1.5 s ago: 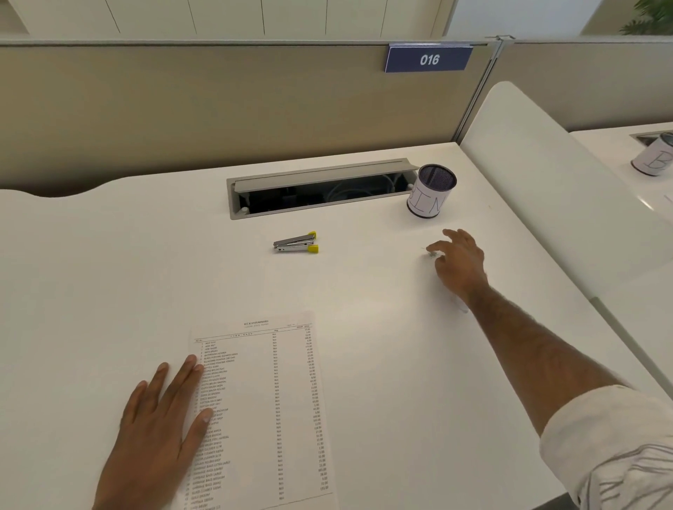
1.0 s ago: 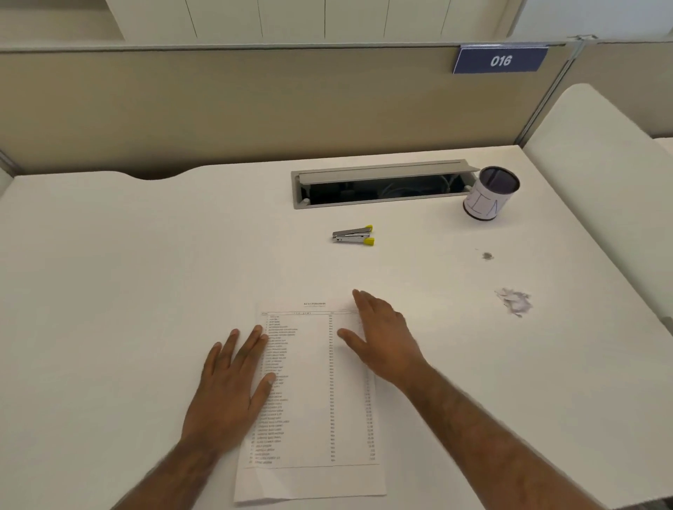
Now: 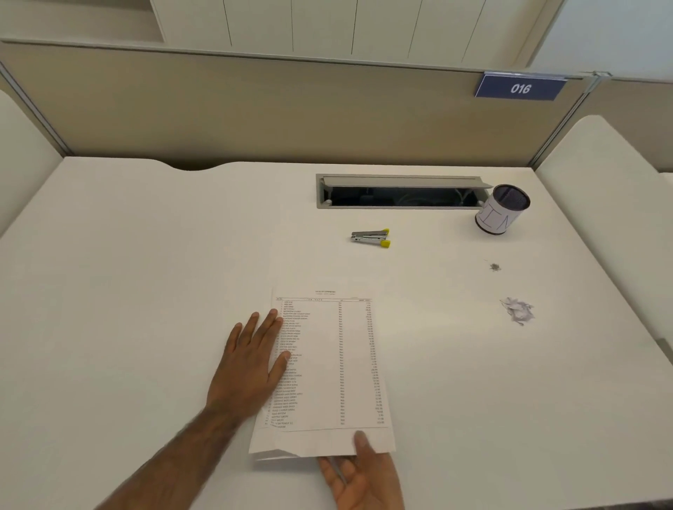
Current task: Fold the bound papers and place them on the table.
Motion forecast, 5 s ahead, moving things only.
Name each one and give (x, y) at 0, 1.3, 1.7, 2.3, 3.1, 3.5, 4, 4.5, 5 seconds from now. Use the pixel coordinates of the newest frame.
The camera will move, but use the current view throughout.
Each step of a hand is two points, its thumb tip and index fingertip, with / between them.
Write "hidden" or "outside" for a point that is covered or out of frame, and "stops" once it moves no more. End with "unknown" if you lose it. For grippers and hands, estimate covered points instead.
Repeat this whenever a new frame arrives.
stack of printed papers: (324, 366) (332, 314) (338, 316) (321, 323) (281, 326) (293, 279) (335, 233) (347, 222) (347, 221)
small silver and yellow stapler: (370, 239) (370, 239) (370, 239) (370, 239) (372, 242) (429, 265) (315, 421) (296, 387) (294, 386)
left hand: (284, 353)/(278, 319) (277, 333)/(274, 318) (286, 336)/(284, 329) (262, 325)/(268, 319) (224, 317)/(234, 314) (228, 285)/(237, 278) (262, 241)/(266, 234) (276, 228)/(280, 221) (275, 226)/(277, 220)
right hand: (339, 433)/(347, 417) (391, 348)/(386, 326) (400, 349)/(394, 339) (407, 304)/(395, 312) (389, 246)/(389, 238) (415, 263)/(418, 265) (296, 418)/(289, 396) (309, 336)/(269, 357) (303, 331)/(265, 354)

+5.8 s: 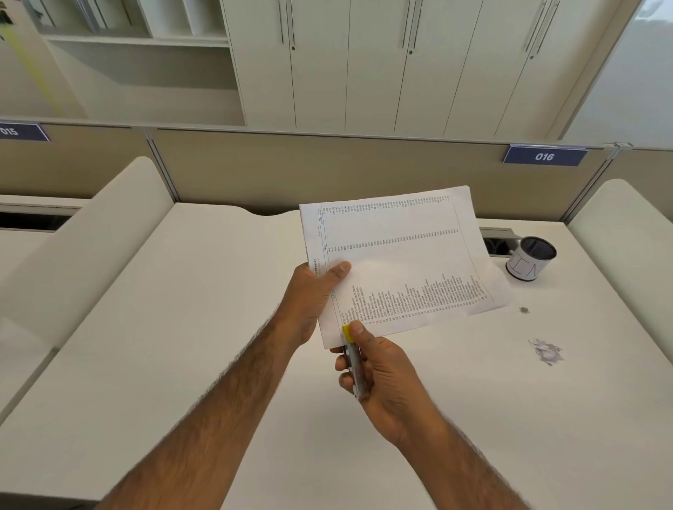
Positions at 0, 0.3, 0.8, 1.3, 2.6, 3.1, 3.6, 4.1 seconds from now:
stack of printed papers: (397, 265) (398, 263) (393, 259) (344, 255) (348, 305) (385, 272) (374, 325) (389, 308)
small silver and yellow stapler: (353, 361) (356, 360) (353, 356) (408, 342) (434, 275) stops
left hand: (344, 264)/(345, 259) (346, 264)/(346, 259) (342, 264)/(343, 257) (302, 263)/(304, 256) (315, 277)/(318, 279) (320, 170)/(329, 194) (344, 303)/(346, 298) (339, 272)/(350, 274)
right hand: (349, 324)/(337, 329) (350, 322)/(338, 336) (351, 321)/(334, 335) (400, 354)/(402, 344) (409, 221)/(396, 237) (434, 259)/(423, 256) (403, 331)/(402, 319) (427, 300)/(426, 300)

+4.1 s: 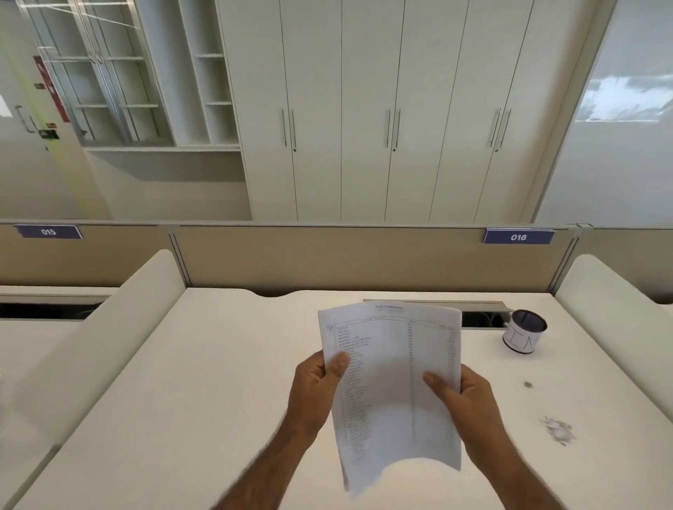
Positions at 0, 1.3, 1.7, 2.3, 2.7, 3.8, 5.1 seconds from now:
stack of printed papers: (392, 387) (399, 398) (398, 363) (401, 343) (408, 281) (405, 333) (378, 293)
left hand: (344, 353)/(355, 355) (334, 307)/(344, 306) (325, 270)/(326, 272) (363, 273)/(330, 252) (389, 277)/(398, 262) (345, 277)/(362, 260) (275, 278)/(307, 271)
right hand: (427, 377)/(425, 378) (442, 365)/(435, 357) (441, 326)/(433, 316) (436, 325)/(431, 312) (386, 350)/(389, 312) (473, 241)/(487, 250) (455, 345)/(444, 336)

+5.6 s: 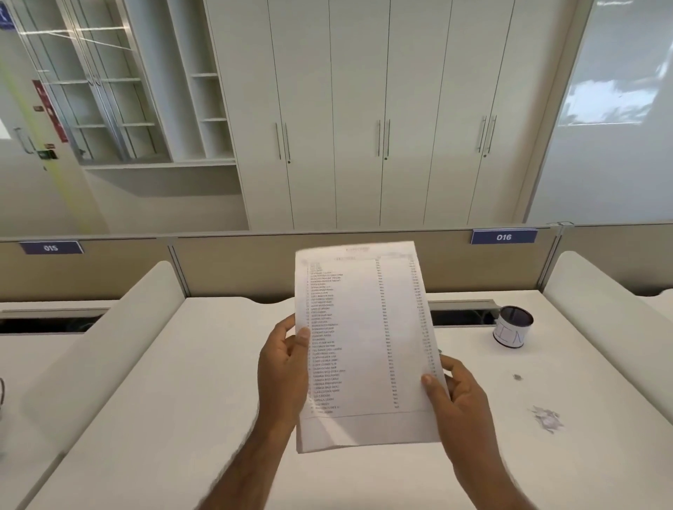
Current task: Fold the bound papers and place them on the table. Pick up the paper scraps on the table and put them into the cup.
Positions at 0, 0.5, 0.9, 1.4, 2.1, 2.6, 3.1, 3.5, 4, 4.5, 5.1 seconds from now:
stack of printed papers: (364, 342) (350, 432) (326, 372) (313, 336) stops
left hand: (304, 328)/(305, 316) (317, 435)/(314, 427) (294, 376)/(293, 370) (288, 336)/(284, 334) (287, 345)/(280, 340) (287, 354)/(278, 352) (285, 389)/(278, 377) (294, 390)/(285, 380) (299, 409)/(290, 392) (442, 416)/(426, 387) (484, 415)/(460, 389)
right hand: (426, 378)/(423, 363) (400, 448)/(392, 438) (369, 390)/(358, 383) (342, 351)/(341, 350) (341, 350)/(341, 346) (341, 345)/(345, 347) (348, 380)/(349, 372) (341, 384)/(340, 367) (354, 425)/(351, 413) (482, 490)/(471, 481) (559, 425)/(554, 417)

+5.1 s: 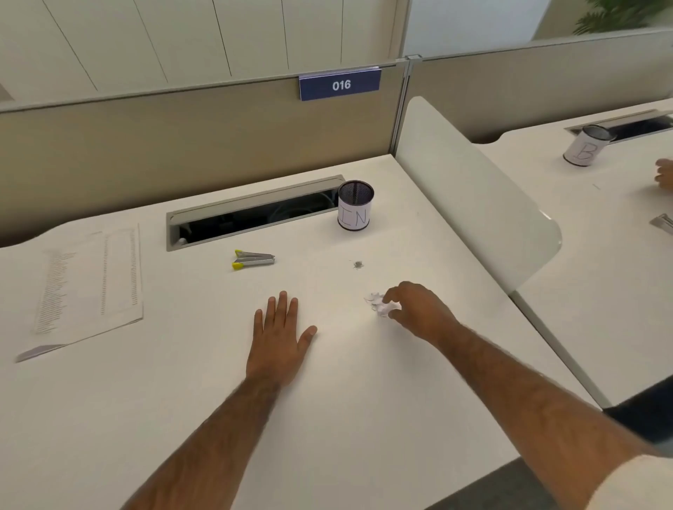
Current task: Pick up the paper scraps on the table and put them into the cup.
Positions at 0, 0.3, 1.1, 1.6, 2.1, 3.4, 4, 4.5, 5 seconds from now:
bunch of white paper scraps: (383, 305) (377, 307) (378, 300) (381, 284) (363, 186) hidden hidden hidden hidden
smaller pinch of white paper scraps: hidden hidden hidden (367, 307) (367, 307) (366, 307) (360, 309) (355, 311) (360, 270)
right hand: (388, 312)/(386, 303) (386, 320)/(364, 294) (386, 294)/(374, 299) (384, 282)/(378, 284) (367, 187)/(360, 186) (380, 306)/(365, 314) (364, 298)/(359, 303) (373, 291)/(360, 295) (360, 299)/(359, 307)

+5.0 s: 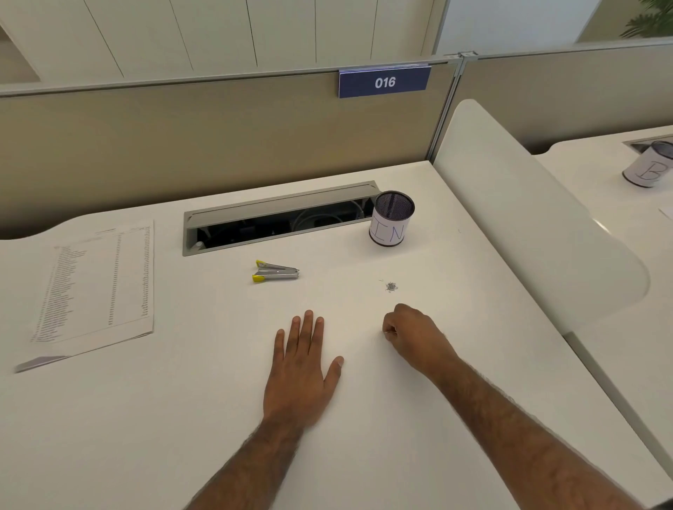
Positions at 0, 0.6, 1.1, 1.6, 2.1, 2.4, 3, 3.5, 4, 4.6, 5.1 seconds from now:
smaller pinch of white paper scraps: (396, 297) (409, 240) (400, 201) hidden hidden hidden hidden hidden hidden hidden hidden
tiny clump of grey scraps: (391, 286) (391, 286) (391, 286) (391, 286) (391, 286) (391, 286) (391, 286) (386, 302) (390, 299) (395, 295) (408, 205)
right hand: (394, 330)/(393, 339) (413, 238)/(414, 240) (411, 200)/(402, 202) (423, 329)/(402, 328) (402, 312)/(386, 312) (415, 269)/(396, 271) (426, 292)/(409, 286) (408, 297)/(394, 293) (394, 303)/(387, 305) (397, 298)/(395, 294) (409, 209)/(409, 206)

